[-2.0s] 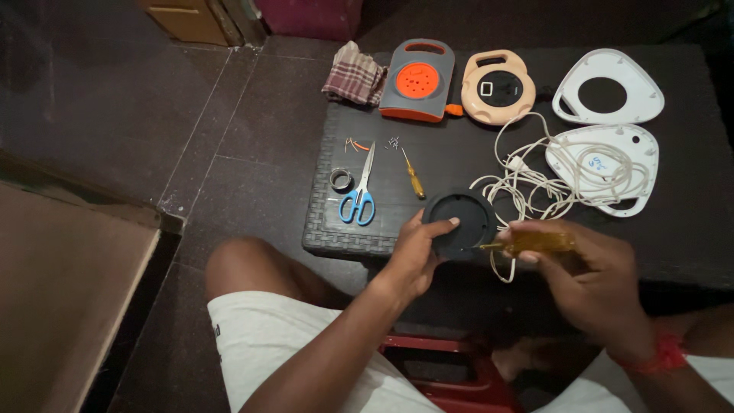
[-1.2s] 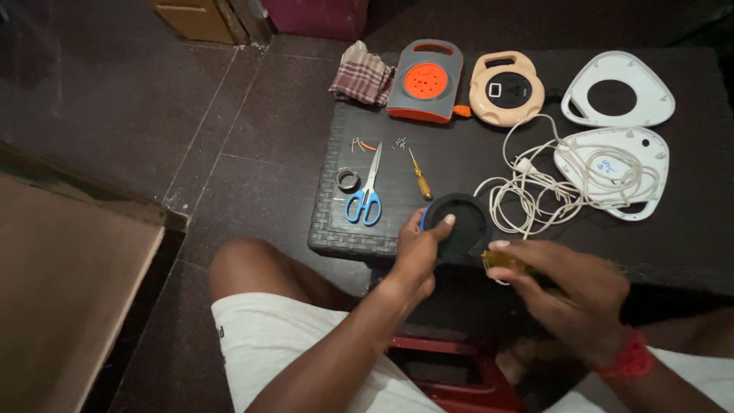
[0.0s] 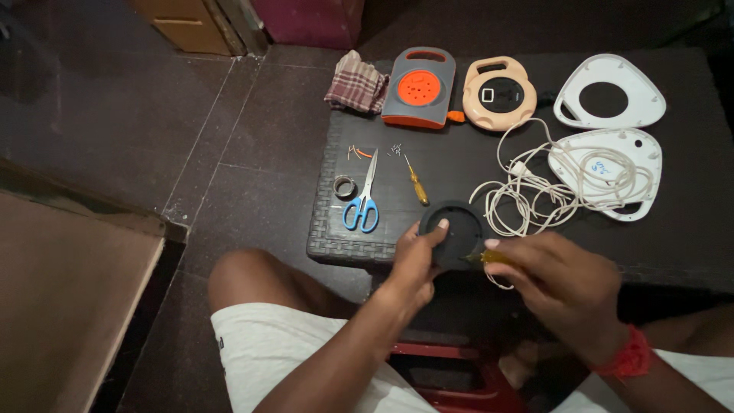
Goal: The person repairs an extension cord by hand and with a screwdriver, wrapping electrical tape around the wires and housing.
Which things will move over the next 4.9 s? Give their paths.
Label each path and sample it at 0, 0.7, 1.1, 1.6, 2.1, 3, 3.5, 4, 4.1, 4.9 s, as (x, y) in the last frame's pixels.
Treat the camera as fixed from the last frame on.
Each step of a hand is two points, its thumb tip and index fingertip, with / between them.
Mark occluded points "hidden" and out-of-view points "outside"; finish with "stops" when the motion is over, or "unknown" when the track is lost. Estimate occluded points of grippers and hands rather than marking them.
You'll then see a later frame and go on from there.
round black and blue socket reel: (452, 234) (446, 232) (446, 233) (442, 232) (443, 235) (357, 204) (344, 203) (340, 200) (339, 200) (398, 217)
large yellow screwdriver: (491, 257) (489, 256) (491, 255) (492, 256) (493, 257) (498, 206) (420, 156) (378, 151) (376, 152) (487, 135)
left hand: (445, 224)/(447, 220) (437, 221)/(439, 218) (436, 222)/(440, 219) (430, 221)/(443, 221) (428, 221)/(444, 225) (346, 197)/(343, 186) (339, 208)/(332, 187) (330, 207)/(323, 188) (330, 207)/(323, 188) (378, 200)/(381, 192)
right hand: (489, 271)/(494, 243) (485, 270)/(492, 233) (484, 271)/(482, 246) (490, 275)/(466, 250) (476, 273)/(489, 248) (515, 217)/(503, 223) (416, 168)/(415, 178) (382, 164)/(383, 155) (383, 163)/(382, 156) (471, 165)/(472, 165)

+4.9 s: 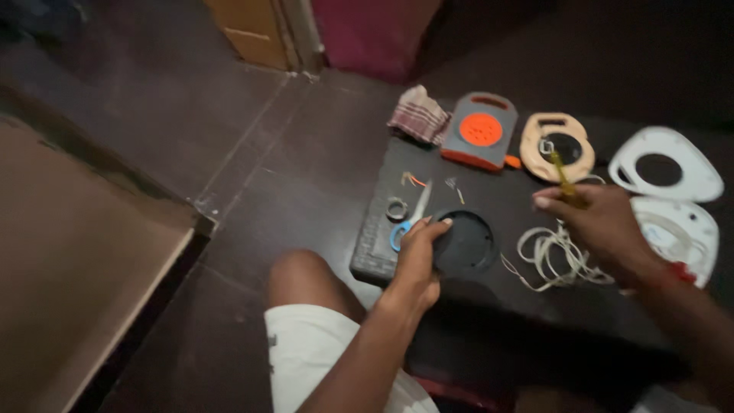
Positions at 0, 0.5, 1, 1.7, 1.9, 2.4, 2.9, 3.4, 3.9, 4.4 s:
round black and blue socket reel: (462, 242) (551, 301) (572, 336) (563, 332) (561, 336) (561, 336) (558, 335) (554, 329) (548, 336) (541, 332)
large yellow screwdriver: (563, 180) (649, 268) (607, 300) (610, 287) (598, 285) (582, 290) (573, 293) (596, 269) (694, 290) (651, 294)
left hand: (446, 222)/(447, 215) (526, 276)/(538, 266) (549, 298)/(564, 292) (548, 295)/(552, 287) (555, 300)/(556, 295) (536, 288)/(554, 299) (538, 290)/(554, 301) (545, 300)/(537, 287) (551, 320)/(551, 296) (543, 317)/(542, 298)
right hand: (543, 206)/(540, 206) (612, 291)/(603, 288) (589, 315)/(580, 300) (585, 300)/(581, 291) (571, 305)/(560, 299) (566, 304)/(565, 293) (562, 309)/(560, 294) (589, 288)/(585, 270) (690, 299)/(702, 293) (668, 303)/(676, 291)

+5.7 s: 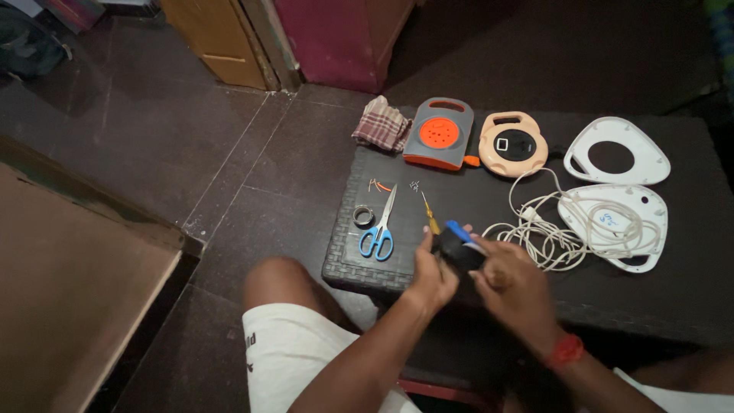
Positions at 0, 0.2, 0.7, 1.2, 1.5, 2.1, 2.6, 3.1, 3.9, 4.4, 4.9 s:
round black and blue socket reel: (459, 247) (454, 247) (500, 240) (504, 231) (514, 229) (521, 227) (528, 228) (515, 232) (486, 248) (481, 246) (470, 248)
large yellow screwdriver: (495, 275) (479, 299) (560, 258) (550, 263) (554, 267) (562, 266) (569, 268) (549, 270) (541, 298) (609, 257) (523, 281)
left hand: (426, 228)/(461, 224) (425, 231)/(456, 217) (395, 194)/(419, 189) (411, 173)/(407, 166) (411, 184)/(414, 182) (413, 186)/(416, 186) (417, 174)/(417, 172) (452, 217)/(456, 214) (458, 232)/(476, 240) (463, 241)/(502, 247) (460, 251)/(482, 264)
right hand: (474, 277)/(495, 281) (465, 284)/(479, 286) (525, 242)/(545, 255) (538, 237)/(547, 238) (551, 236)/(558, 230) (560, 234)/(562, 232) (568, 234)/(569, 232) (561, 231)/(558, 231) (538, 259)/(526, 266) (587, 235)/(589, 241) (505, 275)/(508, 265)

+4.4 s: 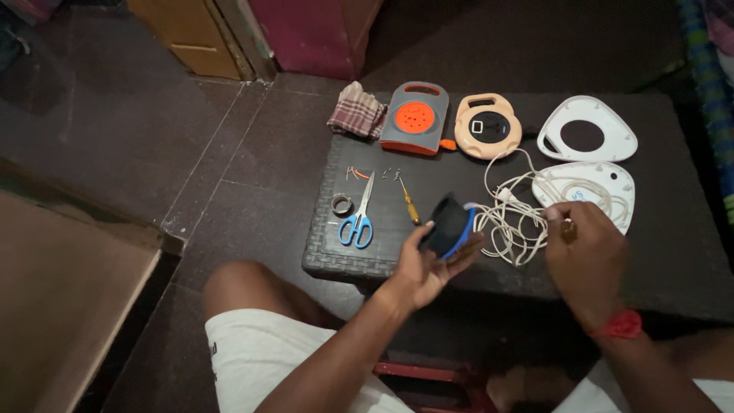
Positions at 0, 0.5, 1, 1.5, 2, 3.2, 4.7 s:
round black and blue socket reel: (448, 227) (438, 229) (436, 224) (451, 231) (468, 252) (476, 273) (466, 271)
large yellow screwdriver: (568, 229) (489, 259) (484, 260) (549, 261) (563, 254) (514, 257) (554, 238)
left hand: (430, 223)/(468, 227) (429, 234)/(451, 244) (425, 231)/(450, 234) (449, 244)/(444, 223) (463, 266)/(461, 244) (488, 288)/(482, 260) (456, 274)/(457, 264)
right hand: (547, 210)/(549, 216) (472, 254)/(474, 244) (480, 257)/(468, 244) (518, 260)/(515, 255) (527, 242)/(518, 234) (483, 255)/(486, 250) (592, 203)/(567, 207)

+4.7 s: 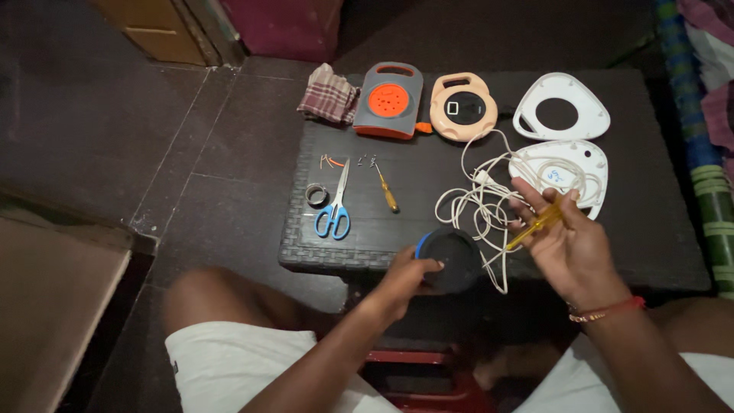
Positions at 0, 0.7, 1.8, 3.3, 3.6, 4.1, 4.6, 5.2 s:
round black and blue socket reel: (448, 260) (474, 293) (447, 279) (447, 275) (442, 275) (449, 277) stops
large yellow screwdriver: (534, 226) (534, 238) (455, 256) (467, 233) (460, 239) (468, 236) (474, 233) (471, 226)
left hand: (439, 264)/(439, 254) (470, 282)/(468, 265) (454, 274)/(442, 260) (448, 270)/(435, 263) (446, 269)/(433, 251) (451, 272)/(436, 252) (449, 270)/(441, 250) (450, 263)/(436, 244)
right hand: (572, 189)/(547, 194) (528, 238)/(540, 208) (459, 264)/(450, 232) (456, 241)/(465, 202) (465, 243)/(458, 214) (466, 241)/(466, 206) (462, 237)/(469, 218) (475, 234)/(467, 203)

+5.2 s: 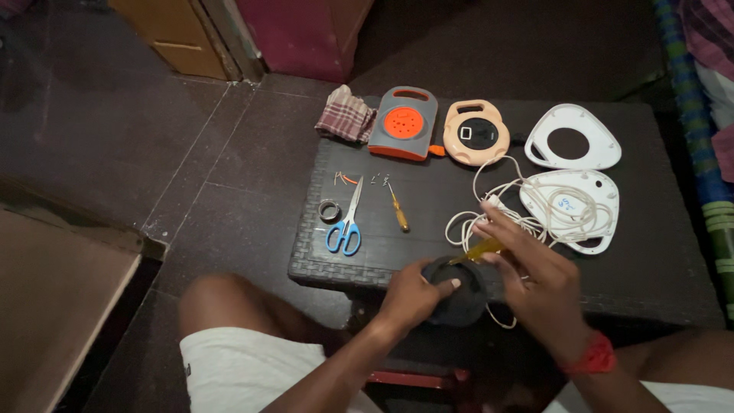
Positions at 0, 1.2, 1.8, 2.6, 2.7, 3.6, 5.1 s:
round black and blue socket reel: (454, 291) (455, 295) (444, 291) (433, 264) (428, 260) (348, 245) (435, 242)
large yellow screwdriver: (483, 248) (493, 246) (484, 250) (515, 242) (533, 233) (424, 223) (408, 198)
left hand: (458, 283)/(444, 263) (459, 287)/(443, 268) (447, 282)/(437, 264) (436, 255)/(424, 244) (429, 251)/(420, 241) (344, 239)/(330, 225) (418, 233)/(425, 215)
right hand: (486, 256)/(480, 225) (494, 252)/(493, 220) (488, 245)/(490, 237) (526, 230)/(540, 238) (544, 223)/(558, 229) (438, 234)/(450, 242) (480, 261)/(479, 233)

